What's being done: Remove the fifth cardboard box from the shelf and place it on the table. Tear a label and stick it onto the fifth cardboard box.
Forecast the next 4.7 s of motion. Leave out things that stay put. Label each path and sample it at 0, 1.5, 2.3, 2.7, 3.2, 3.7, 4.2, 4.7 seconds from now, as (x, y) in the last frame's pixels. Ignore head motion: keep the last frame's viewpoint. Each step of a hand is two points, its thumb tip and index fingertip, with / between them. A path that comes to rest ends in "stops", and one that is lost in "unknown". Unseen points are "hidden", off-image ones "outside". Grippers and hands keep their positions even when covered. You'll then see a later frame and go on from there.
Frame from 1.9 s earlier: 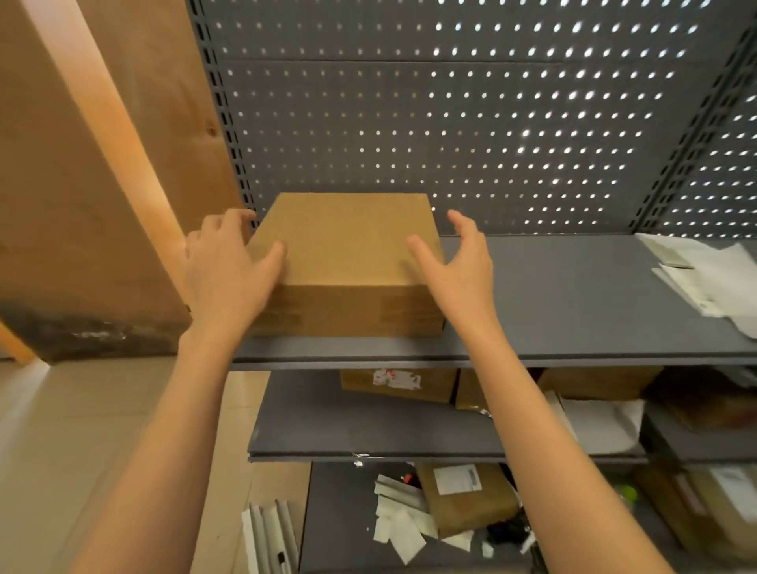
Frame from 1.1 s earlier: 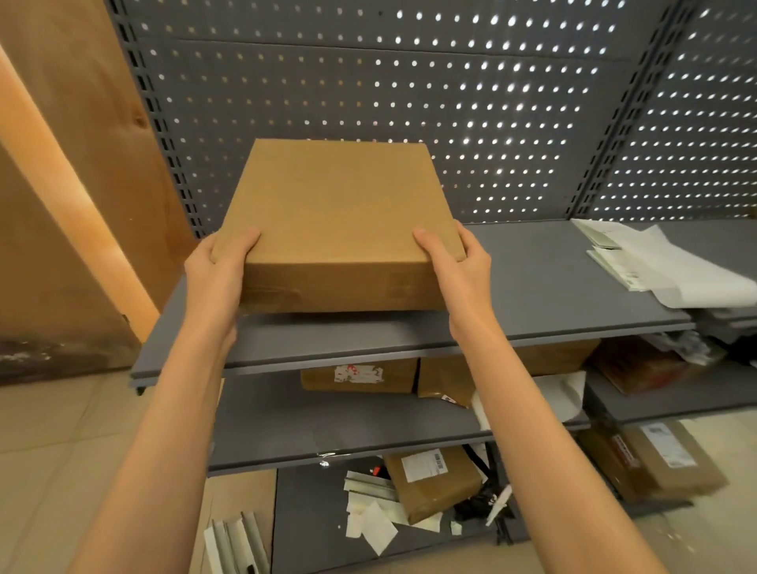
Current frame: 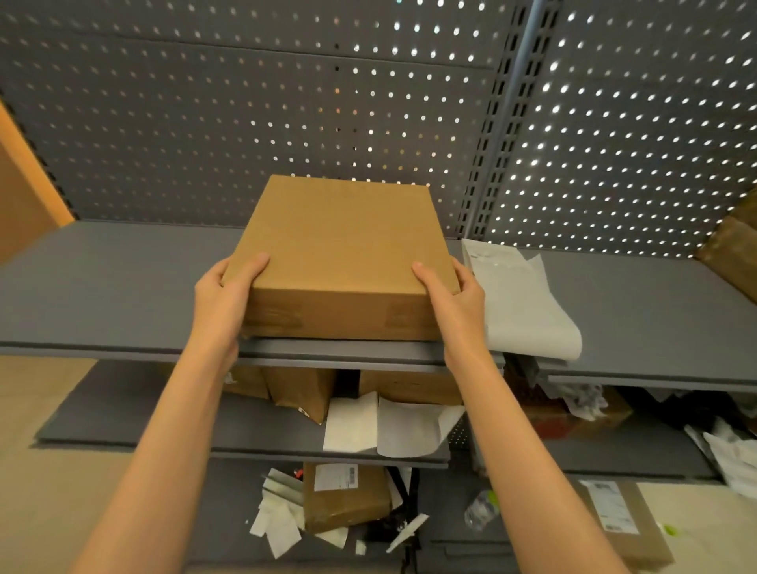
white printed shipping label: hidden hidden hidden (510, 252) (518, 236) (532, 204) (561, 210) (556, 226)
long white label backing strip: (523, 302) (523, 302) (510, 313) (491, 316) (501, 310) (522, 299) (537, 308) (545, 319)
left hand: (260, 249)/(253, 251) (336, 240)/(326, 211) (535, 267)/(518, 238) (515, 267)/(491, 243) (514, 250)/(484, 219) (517, 220)/(481, 200) (544, 228)/(535, 205) (543, 201)/(527, 189)
right hand: (418, 261)/(446, 250) (452, 256)/(480, 236) (533, 273)/(538, 258) (529, 266)/(527, 256) (545, 256)/(546, 229) (565, 243)/(573, 199) (591, 205)/(590, 188) (587, 207)/(581, 202)

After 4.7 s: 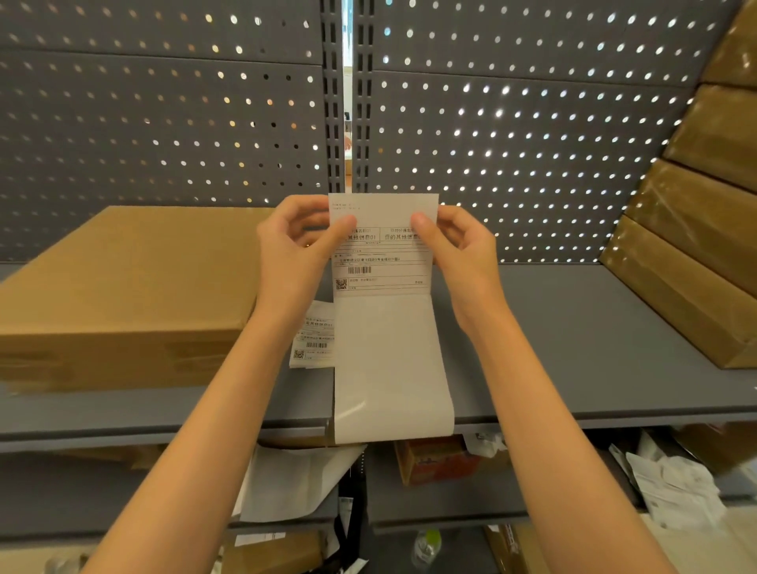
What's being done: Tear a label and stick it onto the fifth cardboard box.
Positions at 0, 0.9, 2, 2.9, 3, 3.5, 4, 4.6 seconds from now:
white printed shipping label: (382, 244) (380, 253) (372, 252) (371, 264) (372, 267) (371, 264) (363, 264) (356, 265)
long white label backing strip: (390, 355) (383, 360) (371, 363) (368, 371) (366, 373) (371, 378) stops
left hand: (353, 216)/(337, 202) (337, 206)/(336, 210) (334, 207)/(341, 215) (332, 213)/(331, 211) (330, 209)/(330, 211) (336, 214)/(332, 216) (335, 207)/(337, 213) (328, 203)/(327, 204)
right hand: (416, 219)/(415, 213) (414, 227)/(409, 222) (406, 205)/(414, 189) (386, 237)/(383, 210) (386, 236)/(384, 217) (395, 240)/(385, 206) (414, 198)/(384, 178) (352, 211)/(340, 209)

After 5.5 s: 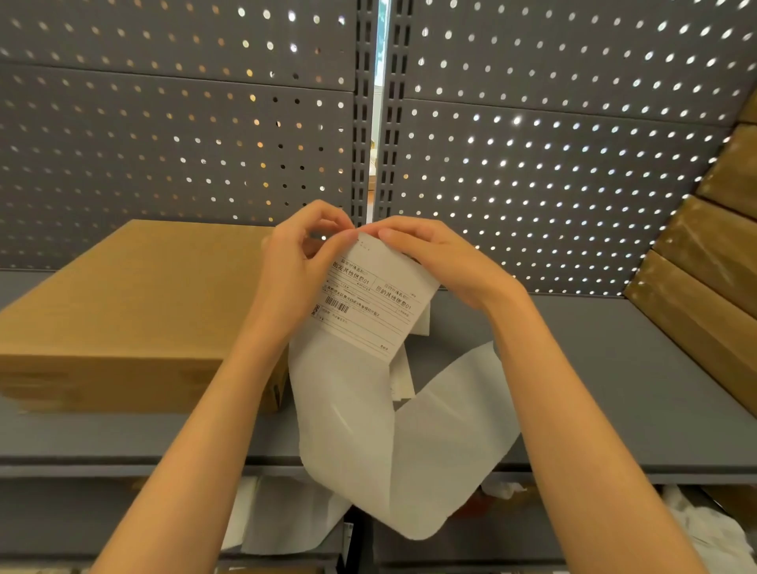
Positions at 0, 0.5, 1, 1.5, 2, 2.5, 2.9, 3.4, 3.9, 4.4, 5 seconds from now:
white printed shipping label: (373, 296) (384, 298) (381, 302) (388, 276) (397, 252) (385, 229) (342, 187) (260, 156) (275, 200) (224, 247) (150, 294)
long white label backing strip: (390, 432) (396, 435) (393, 438) (377, 408) (360, 408) (373, 391) (372, 392) (378, 379) (411, 396) stops
left hand: (354, 225)/(353, 230) (365, 235)/(366, 235) (375, 241)/(376, 237) (376, 229)/(379, 226) (370, 210)/(369, 211) (339, 183)/(341, 187) (280, 145)/(283, 146) (191, 110)/(194, 114) (208, 151)/(208, 152) (162, 218)/(141, 191) (75, 269)/(59, 237)
right hand: (378, 231)/(352, 237) (376, 232)/(351, 237) (369, 236)/(365, 247) (386, 223)/(385, 218) (401, 229)/(399, 224) (423, 233)/(415, 227) (425, 227)/(418, 220) (425, 218)/(418, 219) (376, 173)/(369, 177) (266, 215)/(277, 216) (206, 255)/(204, 252)

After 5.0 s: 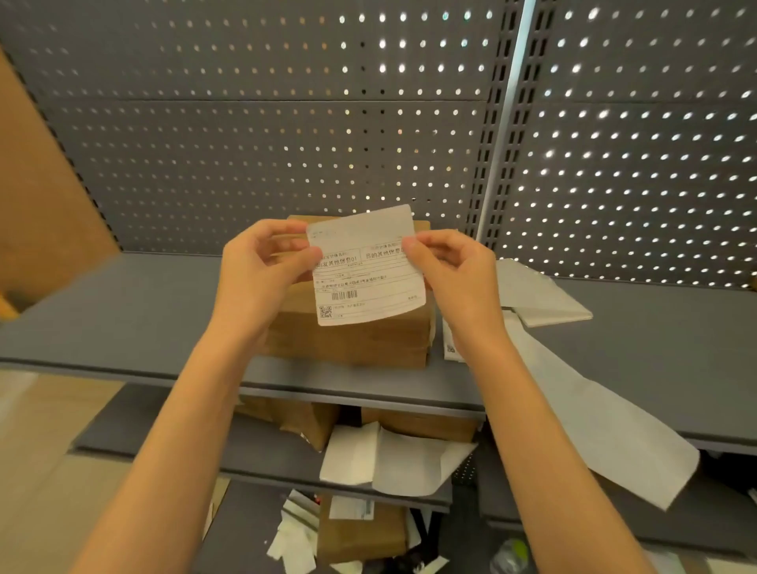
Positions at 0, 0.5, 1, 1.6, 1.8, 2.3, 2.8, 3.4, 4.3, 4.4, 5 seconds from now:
white printed shipping label: (367, 266) (349, 246) (338, 252) (340, 260) stops
left hand: (319, 248)/(313, 226) (311, 227)/(291, 198) (310, 235)/(300, 216) (312, 247)/(306, 225) (313, 248)/(308, 225) (318, 249)/(309, 226) (314, 228)/(322, 222) (327, 248)/(336, 232) (317, 265)/(328, 250) (307, 263)/(316, 254) (311, 283)/(327, 251)
right hand: (405, 239)/(407, 236) (383, 227)/(384, 225) (368, 238)/(367, 231) (374, 244)/(369, 240) (372, 245)/(370, 243) (376, 248)/(377, 252) (367, 225)/(365, 246) (338, 242)/(346, 236) (335, 260)/(344, 253) (350, 260)/(358, 256) (308, 281)/(319, 260)

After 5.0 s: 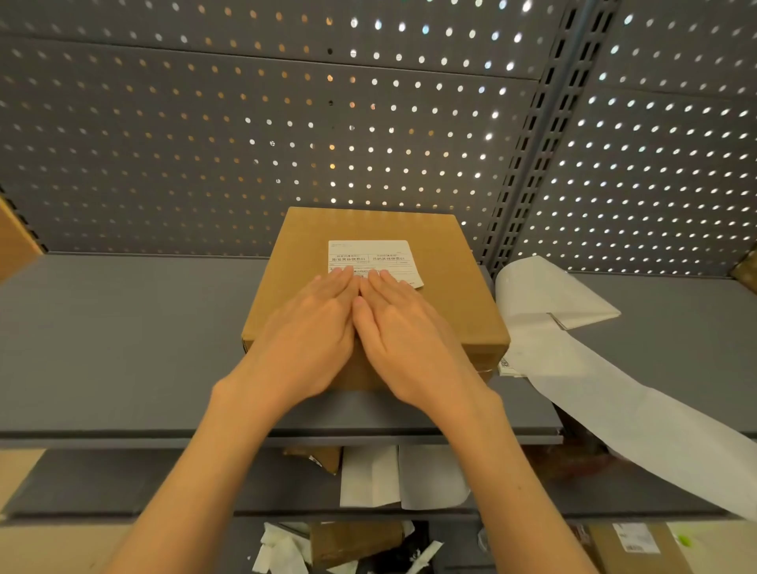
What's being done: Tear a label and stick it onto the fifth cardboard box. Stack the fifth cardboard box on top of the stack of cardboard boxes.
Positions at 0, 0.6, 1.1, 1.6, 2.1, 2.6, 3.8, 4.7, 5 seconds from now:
flat brown cardboard box: (373, 296) (373, 296) (373, 296) (373, 296) (374, 306) (421, 221) outside hidden hidden
white printed shipping label: (373, 260) (373, 260) (373, 260) (373, 260) (374, 268) (426, 178) outside hidden hidden
left hand: (354, 300)/(365, 258) (326, 299)/(326, 261) (342, 302)/(343, 260) (323, 302)/(279, 250) (290, 295)/(285, 290) (299, 231)/(300, 202) outside unknown
right hand: (356, 301)/(356, 270) (418, 297)/(415, 273) (409, 300)/(408, 269) (460, 304)/(482, 262) (462, 309)/(480, 301) (553, 272)/(577, 243) unknown

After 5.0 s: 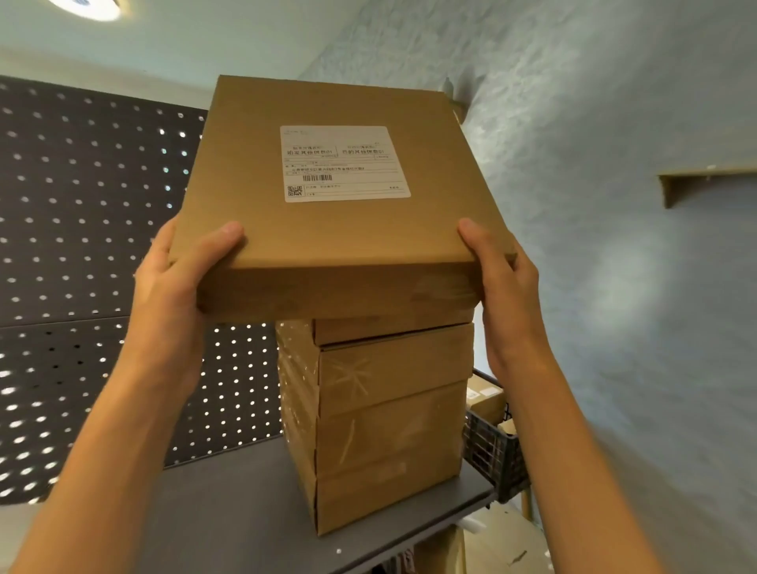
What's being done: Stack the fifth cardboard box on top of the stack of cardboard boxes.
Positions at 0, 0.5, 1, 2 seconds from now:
flat brown cardboard box: (343, 204) (439, 199) (421, 219) (400, 230)
white printed shipping label: (342, 163) (432, 157) (413, 178) hidden
left hand: (233, 229)/(229, 204) (366, 198)/(336, 186) (366, 192)/(350, 187) (347, 194)/(340, 205)
right hand: (459, 222)/(469, 209) (525, 206)/(514, 194) (488, 206)/(489, 200) (465, 215)/(453, 212)

